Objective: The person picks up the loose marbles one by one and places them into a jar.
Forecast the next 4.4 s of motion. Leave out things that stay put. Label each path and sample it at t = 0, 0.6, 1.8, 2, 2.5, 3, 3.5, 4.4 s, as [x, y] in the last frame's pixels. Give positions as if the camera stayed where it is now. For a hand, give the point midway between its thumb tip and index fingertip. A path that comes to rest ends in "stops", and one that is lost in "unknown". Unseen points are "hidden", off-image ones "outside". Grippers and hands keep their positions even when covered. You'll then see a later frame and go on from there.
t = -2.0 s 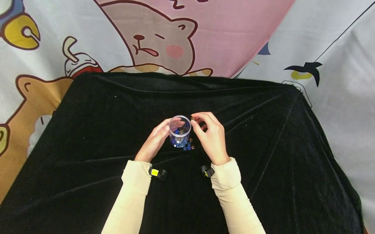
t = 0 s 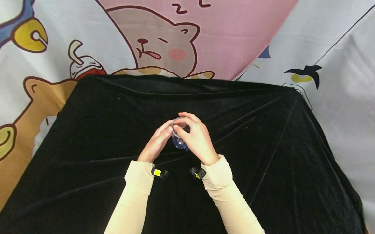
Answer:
right hand: [178, 126] [182, 123] [195, 117] [196, 117] [197, 117] [199, 119] [199, 123] [196, 136]

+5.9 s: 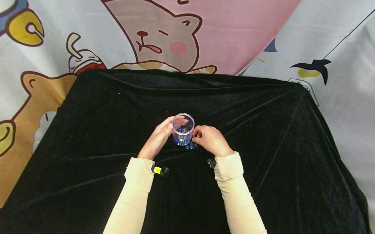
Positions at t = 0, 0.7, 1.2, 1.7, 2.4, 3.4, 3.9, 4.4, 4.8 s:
dark amber glass marble: [193, 137] [195, 128] [195, 117] [194, 115] [190, 118] hidden hidden hidden hidden
right hand: [197, 137] [197, 128] [199, 118] [199, 115] [193, 118] [193, 119] [193, 118] [197, 116] [197, 120]

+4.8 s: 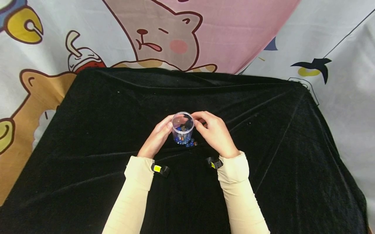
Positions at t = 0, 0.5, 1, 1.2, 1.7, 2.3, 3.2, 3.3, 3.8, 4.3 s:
right hand: [197, 119] [195, 122] [194, 127] [194, 129] [194, 133] [196, 136] [196, 140] [196, 140] [196, 138] [197, 135]

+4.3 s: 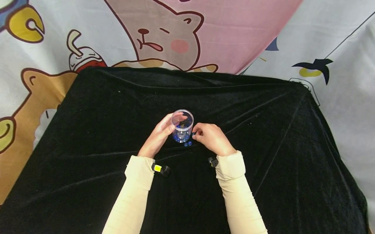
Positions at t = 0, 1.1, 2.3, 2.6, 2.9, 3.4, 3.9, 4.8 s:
light blue glass marble: [194, 134] [193, 133] [196, 120] [196, 117] [196, 117] [190, 117] [188, 119] hidden
right hand: [197, 135] [196, 133] [199, 120] [200, 118] [198, 116] [193, 118] [191, 120] [191, 121]

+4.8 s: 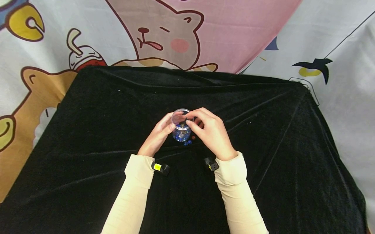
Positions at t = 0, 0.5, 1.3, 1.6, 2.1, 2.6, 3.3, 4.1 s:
right hand: [191, 120] [192, 118] [197, 116] [198, 117] [196, 129] [196, 134] stops

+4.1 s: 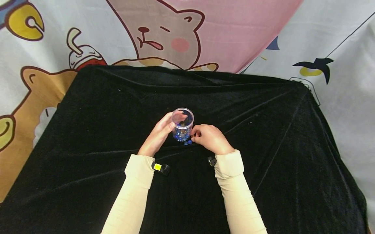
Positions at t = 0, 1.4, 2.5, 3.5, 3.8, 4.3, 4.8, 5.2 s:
orange glass marble: [193, 136] [195, 120] [195, 115] hidden hidden hidden hidden hidden
right hand: [196, 137] [197, 121] [198, 116] [191, 119] [192, 118] [192, 118] [194, 115] [195, 115]

